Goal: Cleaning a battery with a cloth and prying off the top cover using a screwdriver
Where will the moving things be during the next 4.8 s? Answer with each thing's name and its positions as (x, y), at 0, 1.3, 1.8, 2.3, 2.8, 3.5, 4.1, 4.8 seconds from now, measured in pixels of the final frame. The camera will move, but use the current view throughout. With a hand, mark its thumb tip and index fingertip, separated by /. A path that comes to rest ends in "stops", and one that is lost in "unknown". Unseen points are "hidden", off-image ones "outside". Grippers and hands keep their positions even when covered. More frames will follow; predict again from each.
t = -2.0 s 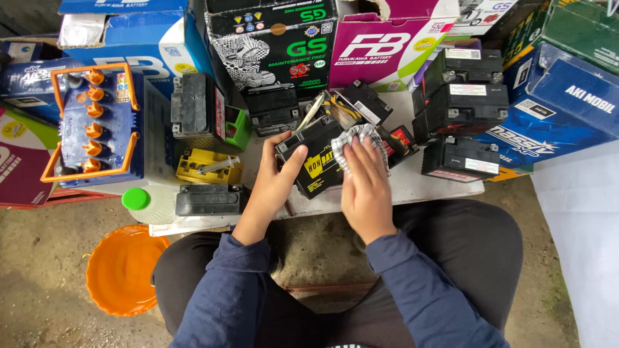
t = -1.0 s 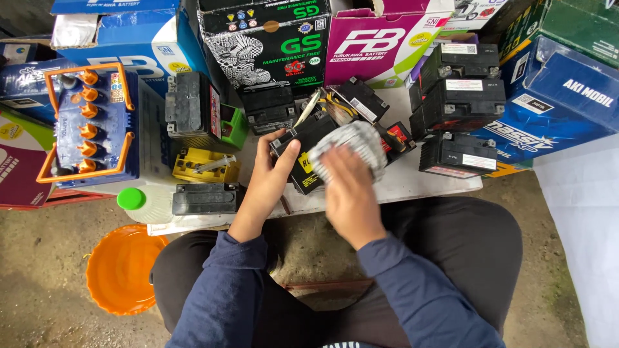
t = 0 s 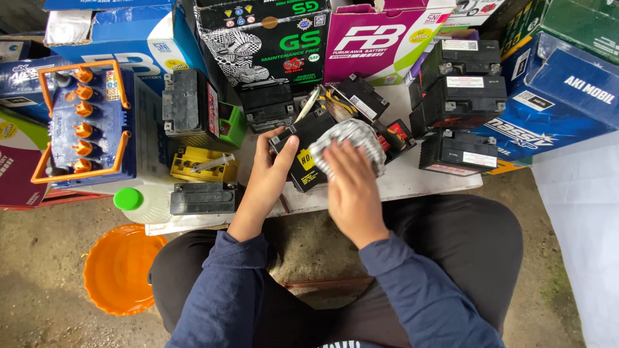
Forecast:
black battery with yellow lettering: (306, 151) (305, 154) (302, 156) (303, 155) (300, 163) (279, 144) (302, 152) (317, 166)
white checkered cloth: (350, 147) (347, 136) (345, 132) (346, 130) (337, 149) (356, 169) (337, 169) (352, 155)
left hand: (293, 139)/(283, 130) (315, 172)/(282, 123) (313, 175)/(275, 120) (316, 176)/(273, 122) (284, 152)/(260, 124) (242, 139)/(268, 132) (263, 145)/(289, 144) (299, 166)/(273, 119)
right hand: (333, 174)/(323, 151) (328, 157)/(323, 132) (329, 158)/(316, 135) (337, 152)/(327, 131) (348, 160)/(336, 143) (393, 156)/(377, 147) (351, 168)/(340, 152) (357, 155)/(348, 146)

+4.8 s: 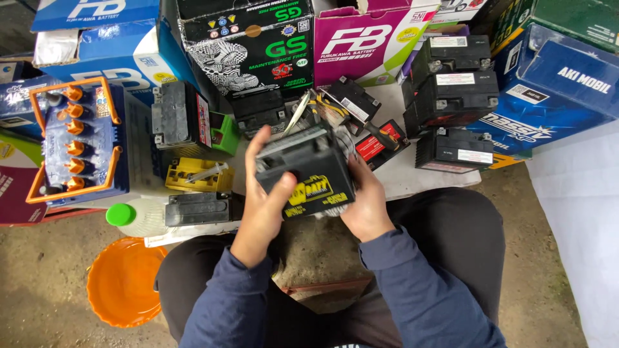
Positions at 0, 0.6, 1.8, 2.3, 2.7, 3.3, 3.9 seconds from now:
black battery with yellow lettering: (306, 174) (292, 153) (293, 171) (299, 164) (299, 164) (312, 165) (357, 148)
white checkered cloth: (342, 159) (371, 175) (303, 142) (353, 110) (204, 159) (267, 198) (285, 180)
left hand: (285, 177)/(258, 129) (306, 179)/(259, 137) (311, 194)/(257, 125) (293, 201)/(245, 122) (188, 160)/(185, 158) (282, 213)/(271, 182) (296, 203)/(288, 158)
right hand: (347, 160)/(338, 151) (397, 149)/(391, 147) (313, 161)/(285, 147) (383, 122)/(367, 95) (285, 198)/(284, 106) (311, 195)/(327, 137) (355, 170)/(366, 141)

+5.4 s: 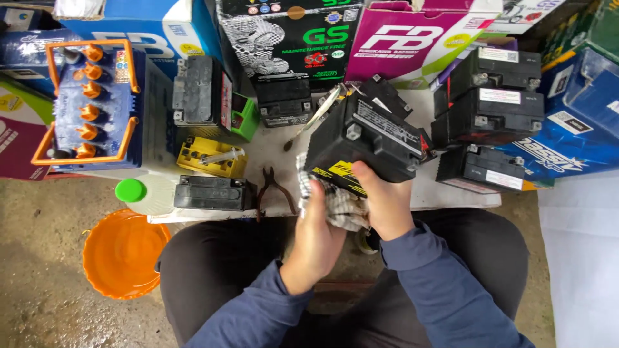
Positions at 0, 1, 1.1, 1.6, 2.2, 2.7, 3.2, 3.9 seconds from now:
black battery with yellow lettering: (366, 143) (340, 163) (340, 162) (344, 163) (344, 163) (339, 163) stops
white checkered cloth: (331, 198) (283, 145) (281, 144) (343, 218) (369, 170) (476, 53) (421, 18) (446, 17)
left hand: (310, 181)/(339, 161) (280, 159)/(286, 139) (276, 156)/(283, 135) (321, 240)/(344, 213) (304, 210)/(306, 149) (330, 196)/(309, 121) (327, 195)/(317, 146) (286, 143)/(299, 106)
right hand: (349, 162)/(365, 140) (329, 192)/(364, 137) (330, 195)/(370, 124) (340, 213)/(396, 115) (391, 176)/(394, 147) (492, 67)/(488, 64) (417, 36)/outside unknown

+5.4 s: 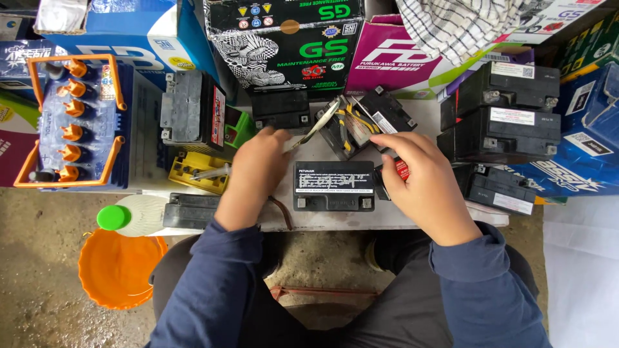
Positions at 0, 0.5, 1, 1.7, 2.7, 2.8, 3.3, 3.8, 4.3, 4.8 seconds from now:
small black battery with red label: (397, 174) (397, 174) (397, 174) (397, 174) (397, 174) (397, 174) (397, 174) (402, 173) (417, 177) (420, 172)
screwdriver with black and orange handle: (384, 148) (384, 148) (392, 148) (401, 149) (311, 79) (313, 79) (324, 87) stops
cream toothbrush: (317, 125) (324, 115) (333, 91) (309, 94) (286, 87) stops
left hand: (282, 154)/(288, 135) (313, 138)/(312, 122) (313, 110)/(315, 96) (297, 111)/(294, 87) (328, 100)/(336, 94) (317, 98)/(330, 96) (318, 109)/(336, 105) (317, 108)/(333, 104) stops
right hand: (389, 156)/(375, 136) (381, 139)/(374, 125) (402, 127)/(393, 113) (405, 163)/(405, 144) (404, 131)/(410, 97) (401, 143)/(419, 96) (384, 148)/(400, 106) (403, 205)/(403, 144) (396, 198)/(426, 173) (400, 196)/(438, 165)

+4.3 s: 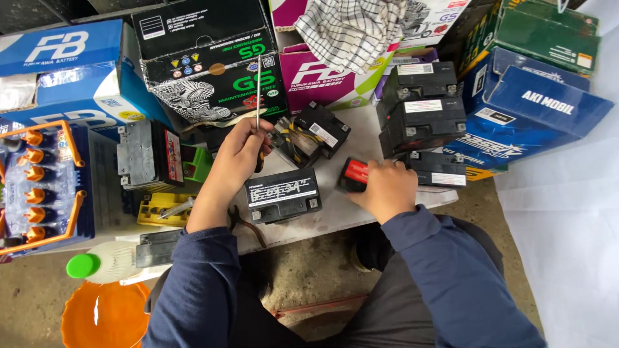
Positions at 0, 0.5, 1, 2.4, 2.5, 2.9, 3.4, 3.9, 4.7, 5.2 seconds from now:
small black battery with red label: (361, 176) (363, 171) (370, 167) (371, 162) (370, 164) (362, 169) (362, 175) (370, 173) stops
screwdriver with black and orange handle: (258, 114) (257, 115) (257, 115) (255, 116) (254, 115) (255, 116) (255, 120) (254, 120) (247, 122) (184, 118)
left hand: (256, 135)/(271, 128) (255, 136)/(269, 129) (255, 136)/(269, 130) (255, 136)/(267, 130) (254, 136)/(267, 131) (253, 138)/(267, 132) (255, 140)/(269, 134) (254, 141)/(268, 134) (250, 142)/(262, 135) (226, 133)/(228, 128)
right hand: (352, 199)/(373, 171) (356, 196)/(382, 162) (366, 200)/(351, 172) (367, 186)/(341, 160) (365, 186)/(338, 162) (368, 183)/(347, 151) (370, 178)/(348, 157) (398, 192)/(403, 153) (405, 171)/(459, 143) (360, 164)/(375, 129)

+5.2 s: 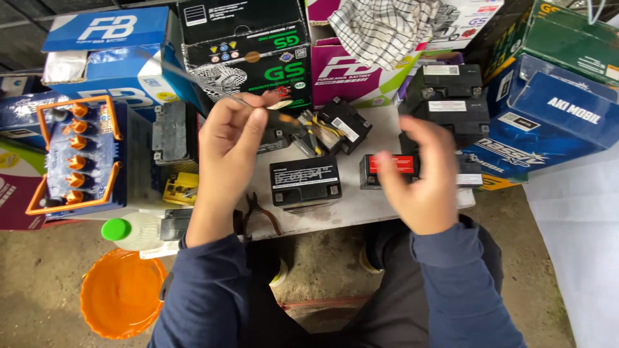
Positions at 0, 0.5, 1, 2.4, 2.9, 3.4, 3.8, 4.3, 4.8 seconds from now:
screwdriver with black and orange handle: (227, 95) (297, 126) (406, 120) (416, 135) (420, 137) (419, 138) (422, 141) (422, 147) (415, 146)
left hand: (262, 112)/(265, 108) (314, 138)/(313, 117) (301, 153)/(303, 135) (300, 157)/(320, 141) (299, 155)/(319, 140) (296, 151)/(318, 145) (285, 141)/(311, 137) (274, 125)/(307, 133) (273, 125)/(309, 136)
right hand: (385, 152)/(403, 119) (361, 106)/(347, 96) (453, 91)/(451, 84) (466, 115)/(464, 102) (472, 118)/(473, 102) (439, 120)/(464, 103) (442, 123)/(468, 110) (446, 132)/(465, 120) (440, 129)/(457, 119)

